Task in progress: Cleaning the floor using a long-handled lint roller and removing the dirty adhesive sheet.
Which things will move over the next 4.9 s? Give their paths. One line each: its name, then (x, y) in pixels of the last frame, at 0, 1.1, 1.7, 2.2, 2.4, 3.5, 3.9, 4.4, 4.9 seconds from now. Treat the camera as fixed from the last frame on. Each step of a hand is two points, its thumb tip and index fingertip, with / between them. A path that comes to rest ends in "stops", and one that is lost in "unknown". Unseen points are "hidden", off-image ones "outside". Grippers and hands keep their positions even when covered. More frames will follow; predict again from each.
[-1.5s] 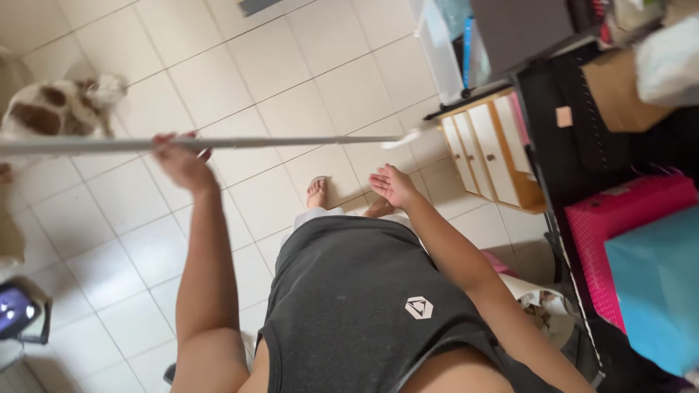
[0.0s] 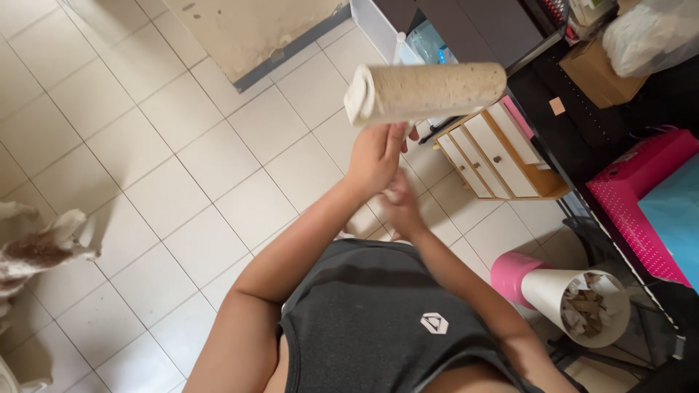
long-handled white lint roller: (421, 94) (413, 140) (409, 139) (410, 143) (407, 142) (404, 151) (406, 149) (410, 145) (414, 146)
left hand: (402, 119)/(411, 136) (386, 150)/(406, 158) (385, 138)/(406, 132) (387, 143)/(403, 129) (385, 145)/(400, 131) (384, 155)/(396, 141) (385, 156)/(396, 141) (390, 160)/(389, 137) (394, 170)/(393, 156)
right hand: (378, 195)/(374, 182) (484, 188)/(515, 170) (441, 196)/(451, 176) (432, 204)/(453, 167) (434, 202)/(448, 169) (448, 200)/(452, 178) (439, 198)/(446, 180) (441, 194)/(463, 167) (457, 182)/(476, 160)

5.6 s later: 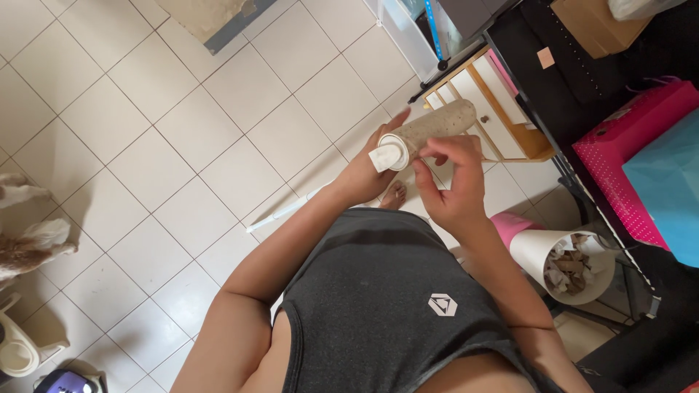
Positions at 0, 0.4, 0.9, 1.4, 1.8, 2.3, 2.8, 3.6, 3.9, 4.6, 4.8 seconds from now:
long-handled white lint roller: (421, 133) (421, 132) (410, 144) (409, 145) (406, 148) (405, 149) (405, 150) (395, 121) (386, 115) (383, 125) (384, 126)
left hand: (402, 163)/(408, 122) (402, 165)/(416, 111) (398, 183)/(411, 141) (398, 177)/(409, 127) (391, 176)/(405, 130) (396, 178)/(409, 131) (392, 176)/(402, 133) (379, 154)/(365, 108) (403, 169)/(351, 107) (410, 175)/(341, 118) (411, 175)/(340, 117)
right hand: (416, 162)/(432, 141) (421, 168)/(421, 153) (409, 174)/(407, 157) (409, 170)/(412, 158) (408, 176)/(400, 163) (404, 178)/(410, 166) (403, 181)/(407, 168) (424, 170)/(429, 162) (435, 164)/(437, 154) (436, 168)/(437, 162) (437, 167)/(438, 161)

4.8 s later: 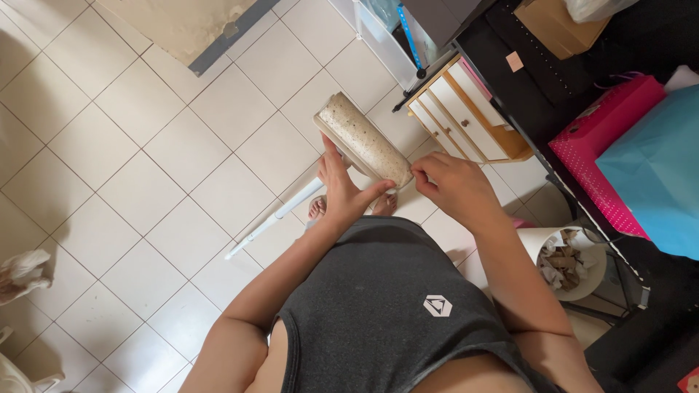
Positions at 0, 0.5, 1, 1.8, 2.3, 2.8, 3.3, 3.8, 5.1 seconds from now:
long-handled white lint roller: (364, 141) (366, 141) (370, 143) (388, 170) (386, 171) (387, 175) (384, 178) (379, 170) (365, 172)
left hand: (394, 186)/(321, 135) (396, 186)/(323, 133) (396, 188)/(328, 134) (360, 207)/(379, 151) (359, 207)/(380, 154) (358, 196)/(381, 163) (358, 188)/(382, 159) (346, 173)/(379, 153) (323, 174)/(365, 161)
right hand: (417, 177)/(417, 171) (419, 180)/(421, 174) (418, 181)/(423, 175) (395, 206)/(408, 194) (394, 210)/(400, 195) (391, 204)/(402, 187) (390, 200)/(400, 190) (392, 203)/(395, 186) (371, 204)/(386, 197)

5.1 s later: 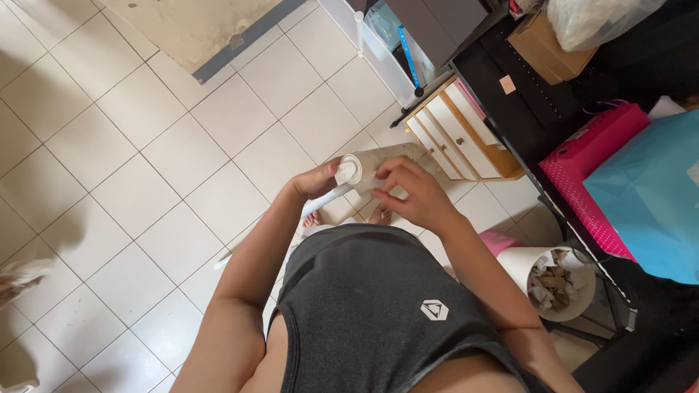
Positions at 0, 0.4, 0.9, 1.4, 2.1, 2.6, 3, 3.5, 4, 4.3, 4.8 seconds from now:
long-handled white lint roller: (369, 167) (369, 165) (366, 167) (360, 170) (365, 179) (365, 184) (365, 189) (369, 200) (378, 216) (373, 208) (373, 209)
left hand: (329, 167)/(368, 161) (329, 164)/(371, 158) (334, 163)/(371, 161) (334, 166)/(373, 163) (343, 174)/(379, 175) (347, 180)/(383, 176) (348, 185)/(385, 179) (353, 192)/(387, 187) (365, 209)/(386, 202) (359, 204)/(386, 190) (360, 204)/(384, 195)
right hand: (375, 196)/(389, 190) (393, 184)/(386, 179) (379, 204)/(392, 175) (371, 212)/(388, 174) (387, 176)/(394, 171) (388, 177)/(384, 162) (390, 182)/(383, 164) (390, 184)/(387, 175) (381, 195)/(375, 187) (396, 195)/(390, 188) (395, 199)/(385, 189)

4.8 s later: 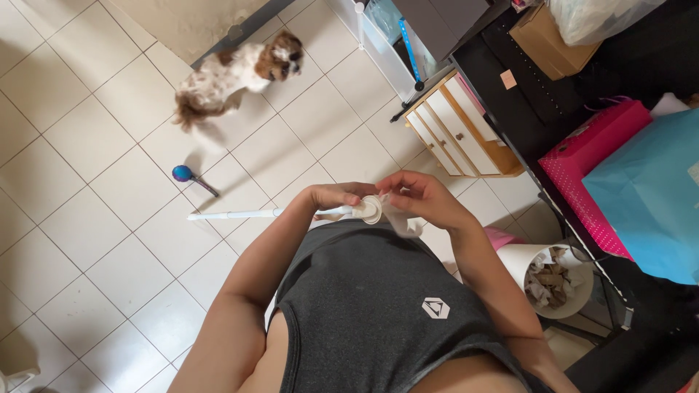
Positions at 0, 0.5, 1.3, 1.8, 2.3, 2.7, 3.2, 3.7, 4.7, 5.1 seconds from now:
long-handled white lint roller: (370, 209) (368, 204) (368, 201) (370, 201) (362, 183) stops
left hand: (357, 203)/(382, 193) (355, 197)/(385, 192) (355, 193)/(382, 191) (369, 193)/(379, 189) (379, 180)/(376, 176) (366, 178)/(364, 175) (366, 180)/(364, 176) (371, 179)/(367, 171) (346, 189)/(349, 171) (350, 176)/(369, 175)
right hand: (392, 199)/(382, 189) (393, 198)/(394, 187) (389, 193)/(379, 176) (388, 186)/(385, 174) (385, 178)/(386, 162) (378, 178)/(372, 168) (380, 174)/(375, 173) (386, 171)/(385, 172) (382, 167)/(387, 166) (382, 167)/(380, 163)

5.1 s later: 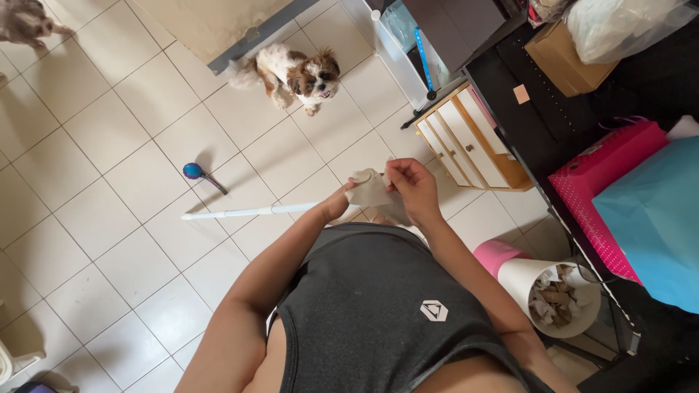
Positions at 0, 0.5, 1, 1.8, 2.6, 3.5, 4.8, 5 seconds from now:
left hand: (357, 177)/(376, 177) (348, 180)/(369, 175) (346, 184)/(369, 181) (352, 181)/(368, 182) (353, 185)/(374, 181) (346, 168)/(377, 159) stops
right hand: (391, 170)/(389, 165) (386, 175)/(383, 173) (377, 173)/(376, 169) (385, 173)/(378, 163) (382, 172)/(379, 170) (384, 175)/(380, 166) (363, 191)/(373, 165) (367, 188)/(374, 169)

